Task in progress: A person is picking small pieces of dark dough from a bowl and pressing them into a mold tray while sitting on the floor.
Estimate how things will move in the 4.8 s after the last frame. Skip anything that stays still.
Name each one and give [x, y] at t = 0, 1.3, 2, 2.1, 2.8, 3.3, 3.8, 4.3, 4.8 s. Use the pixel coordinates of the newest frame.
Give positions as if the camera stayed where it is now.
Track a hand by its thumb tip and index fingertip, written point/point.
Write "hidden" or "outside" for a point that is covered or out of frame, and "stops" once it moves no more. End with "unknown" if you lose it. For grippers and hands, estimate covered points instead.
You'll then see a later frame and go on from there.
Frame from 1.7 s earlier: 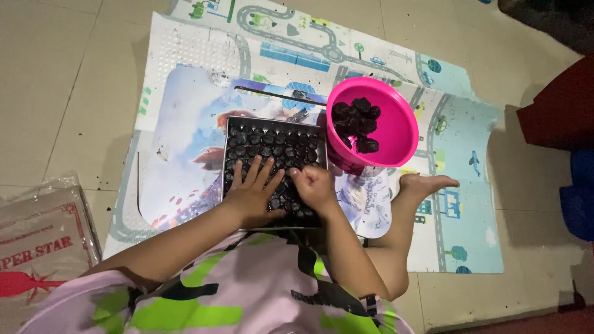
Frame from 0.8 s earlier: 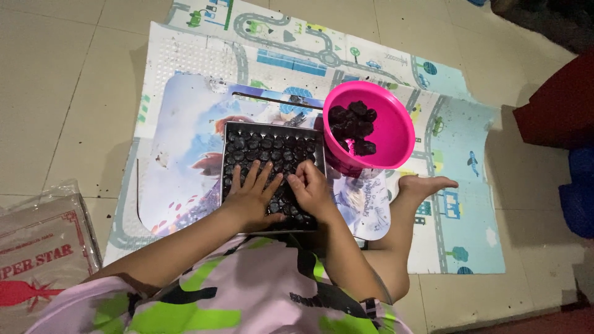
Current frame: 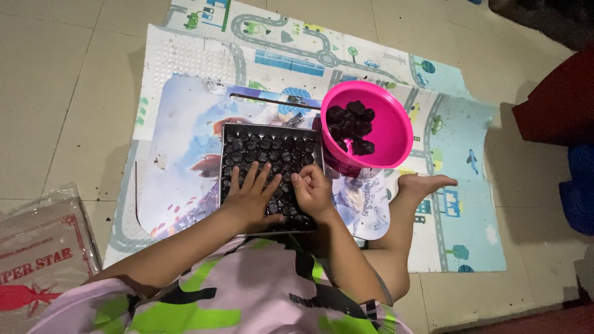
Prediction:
left hand: [283, 217]/[277, 177] [284, 218]/[277, 178] [284, 217]/[277, 178] [283, 217]/[277, 178] [283, 216]/[276, 176] [282, 211]/[275, 169] [287, 141]/[297, 114] [286, 128]/[279, 107] [279, 124]/[277, 101]
right hand: [297, 175]/[299, 177] [280, 187]/[289, 184] [283, 179]/[293, 179] [286, 180]/[296, 179] [289, 184]/[299, 195] [297, 162]/[293, 165] [313, 112]/[299, 103] [291, 124]/[295, 101] [285, 129]/[287, 101]

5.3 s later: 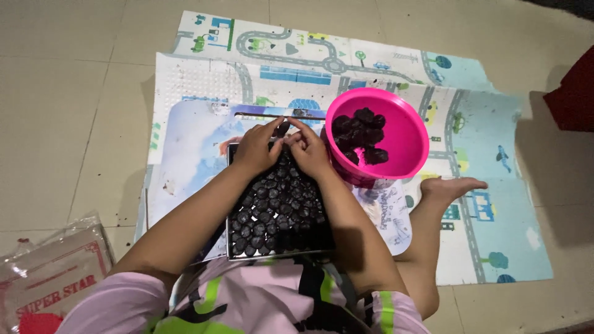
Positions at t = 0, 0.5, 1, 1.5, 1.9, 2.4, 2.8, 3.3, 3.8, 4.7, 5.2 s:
left hand: [278, 143]/[282, 118] [277, 138]/[282, 124] [277, 136]/[281, 123] [277, 135]/[279, 126] [282, 139]/[281, 121] [279, 137]/[282, 125] [281, 141]/[283, 127] [283, 140]/[285, 126] [280, 139]/[282, 125] [282, 141]/[286, 129] [284, 141]/[284, 133]
right hand: [293, 144]/[290, 120] [297, 139]/[297, 123] [295, 138]/[295, 127] [295, 138]/[296, 129] [296, 138]/[297, 128] [295, 139]/[296, 129] [293, 141]/[296, 129] [293, 140]/[294, 129] stops

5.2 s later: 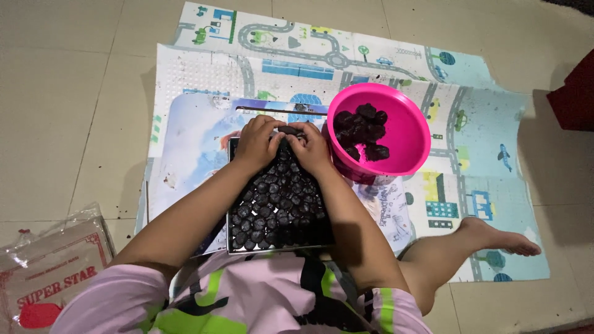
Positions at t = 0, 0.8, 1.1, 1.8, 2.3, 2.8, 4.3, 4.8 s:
right hand: [289, 138]/[290, 125] [288, 139]/[289, 130] [288, 138]/[289, 131] [287, 136]/[287, 127] [290, 133]/[291, 125] [288, 134]/[287, 127] [299, 131]/[296, 123] [299, 131]/[295, 121]

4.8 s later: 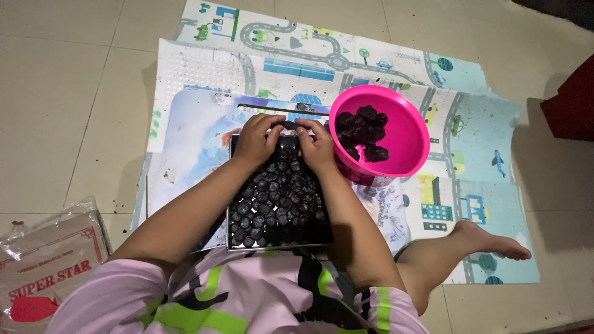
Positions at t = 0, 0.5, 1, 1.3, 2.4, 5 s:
left hand: [281, 127]/[285, 117] [282, 127]/[284, 119] [284, 130]/[287, 112] [285, 131]/[289, 121] [272, 124]/[258, 95] unknown
right hand: [301, 130]/[298, 120] [294, 132]/[293, 121] [294, 133]/[291, 121] [298, 130]/[292, 123] [299, 133]/[298, 127] [290, 137]/[294, 133]

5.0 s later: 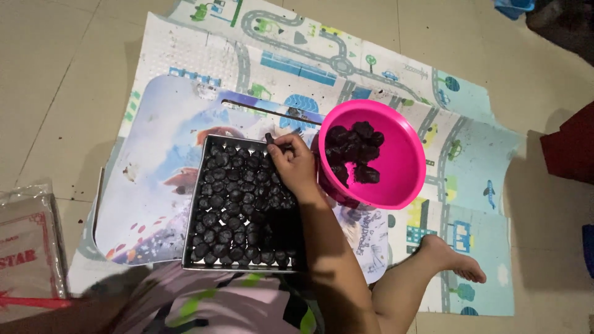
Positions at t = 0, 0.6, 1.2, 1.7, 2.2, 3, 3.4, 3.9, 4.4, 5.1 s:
small piece of dark dough: [270, 139] [266, 144] [277, 152] [287, 143] [276, 125] [268, 114] [264, 113] [266, 117] [270, 120] [269, 121]
right hand: [272, 150]/[277, 146] [267, 151]/[277, 137] [271, 155]/[278, 148] [285, 150]/[286, 134] [270, 133]/[283, 113] [263, 121]/[268, 104] [253, 129]/[264, 101] [258, 134]/[269, 106] [255, 133]/[268, 105] [267, 135]/[270, 123]

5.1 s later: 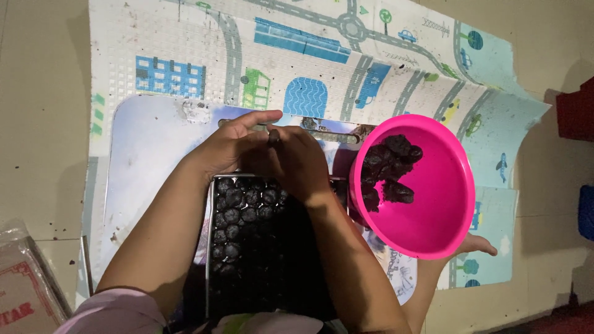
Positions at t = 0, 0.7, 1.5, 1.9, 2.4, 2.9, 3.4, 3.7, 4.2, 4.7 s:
left hand: [268, 136]/[280, 116] [266, 138]/[278, 117] [265, 136]/[277, 117] [266, 133]/[276, 116] [261, 135]/[269, 130] [267, 137]/[273, 143] [269, 136]/[271, 144] [272, 143]/[275, 147] [269, 144]/[273, 149] [272, 138]/[276, 143]
right hand: [271, 151]/[274, 134] [267, 152]/[270, 139] [264, 149]/[270, 133] [267, 147]/[269, 131] [270, 144]/[276, 125] [269, 148]/[269, 132] [271, 147]/[267, 130] [266, 155]/[272, 123] [265, 156]/[267, 127] [261, 152]/[295, 104]

